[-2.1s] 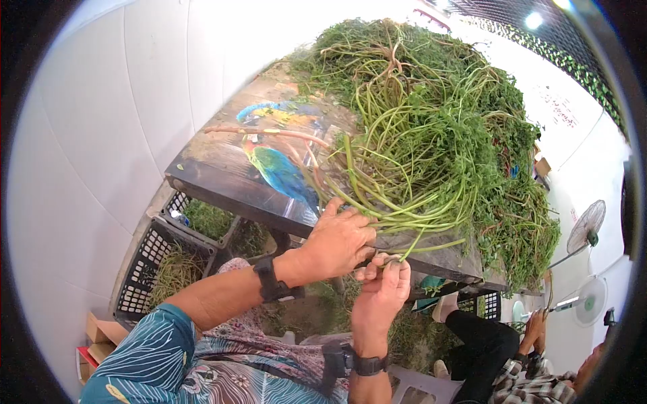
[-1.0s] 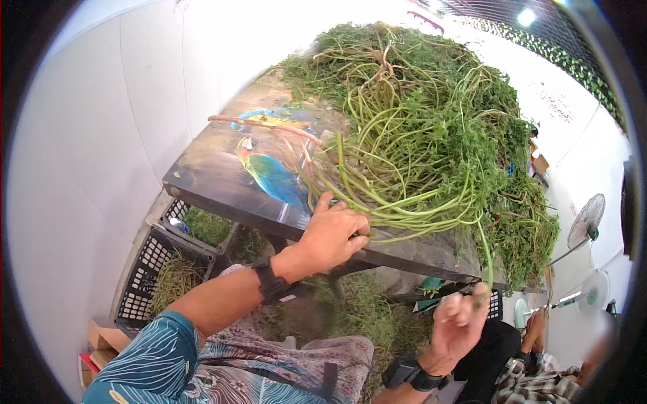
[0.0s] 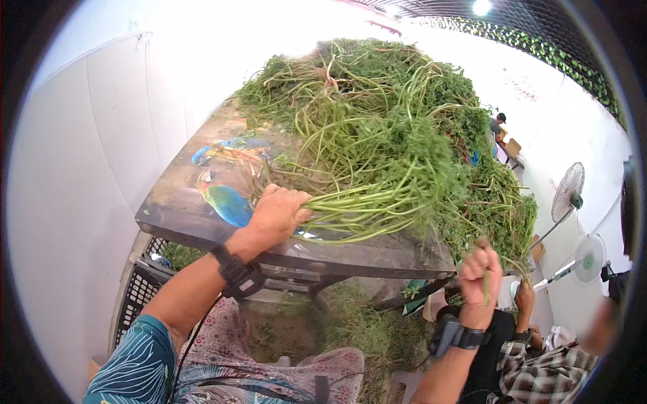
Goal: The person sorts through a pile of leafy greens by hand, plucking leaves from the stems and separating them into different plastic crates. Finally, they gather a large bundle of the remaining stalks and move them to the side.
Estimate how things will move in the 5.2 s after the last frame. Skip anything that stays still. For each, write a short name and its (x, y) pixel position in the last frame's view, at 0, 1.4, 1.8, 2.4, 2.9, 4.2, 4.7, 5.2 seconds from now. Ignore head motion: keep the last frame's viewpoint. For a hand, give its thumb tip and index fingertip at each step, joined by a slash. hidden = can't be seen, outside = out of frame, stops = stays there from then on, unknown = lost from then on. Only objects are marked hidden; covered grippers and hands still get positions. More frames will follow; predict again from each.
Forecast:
long-stemmed green plant with reddish root: (329, 207) (289, 206) (304, 221) (297, 219) (324, 224) (320, 226) (315, 218) (310, 221)
small bunch of leafy green stems: (485, 273) (344, 265) (345, 267) (366, 290) (368, 271) (433, 275) (354, 266) (349, 269)
left hand: (307, 216)/(308, 201) (247, 213)/(251, 208) (277, 229)/(281, 224) (271, 205)/(270, 201) (312, 229)/(320, 218) (312, 234)/(314, 226) (289, 228)/(300, 220) (275, 213)/(285, 209)
right hand: (488, 244)/(483, 242) (349, 229)/(344, 220) (357, 230)/(352, 229) (352, 256)/(347, 257) (366, 246)/(361, 243) (457, 246)/(453, 243) (363, 226)/(355, 225) (376, 230)/(363, 230)

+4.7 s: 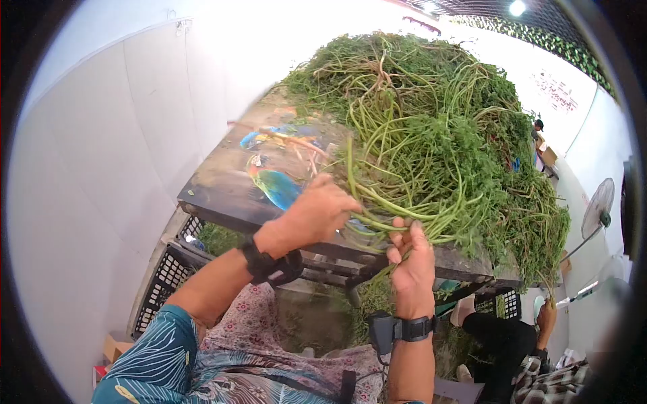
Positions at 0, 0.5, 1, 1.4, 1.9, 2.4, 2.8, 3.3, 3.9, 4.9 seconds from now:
small bunch of leafy green stems: (404, 261) (399, 264) (393, 267) (418, 262) (522, 274) (548, 298) (507, 286) (484, 282) (427, 380) (418, 350)
left hand: (345, 218)/(357, 211) (331, 202)/(342, 198) (332, 191)/(329, 187) (337, 191)/(340, 174) (356, 198)/(351, 196) (352, 194)/(349, 190) (380, 210)/(393, 188) (390, 226)/(407, 212) (391, 228)/(405, 212) (328, 355)/(335, 352)
right hand: (417, 221)/(408, 220) (428, 227)/(416, 225) (410, 237)/(394, 236) (426, 237)/(418, 235) (537, 245)/(535, 237) (568, 277)/(566, 266) (506, 265)/(502, 263) (477, 299)/(484, 293) (426, 392)/(425, 395) (436, 330)/(429, 327)

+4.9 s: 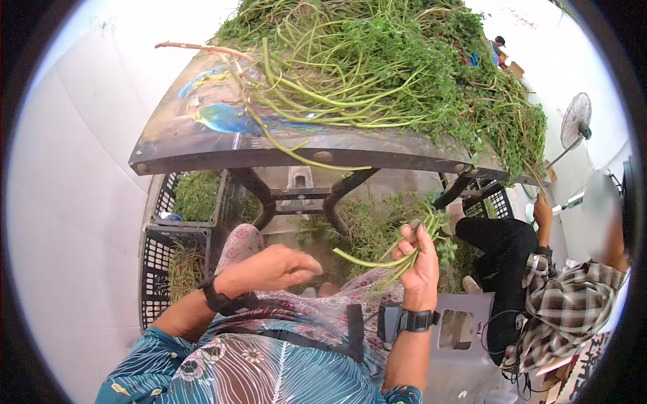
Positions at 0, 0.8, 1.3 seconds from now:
small bunch of leafy green stems: (409, 252) (366, 246) (371, 231)
left hand: (309, 275)/(317, 271) (315, 264)/(323, 258) (341, 282)/(350, 271)
right hand: (423, 225)/(415, 223) (370, 228)/(355, 230) (360, 223)/(347, 220)

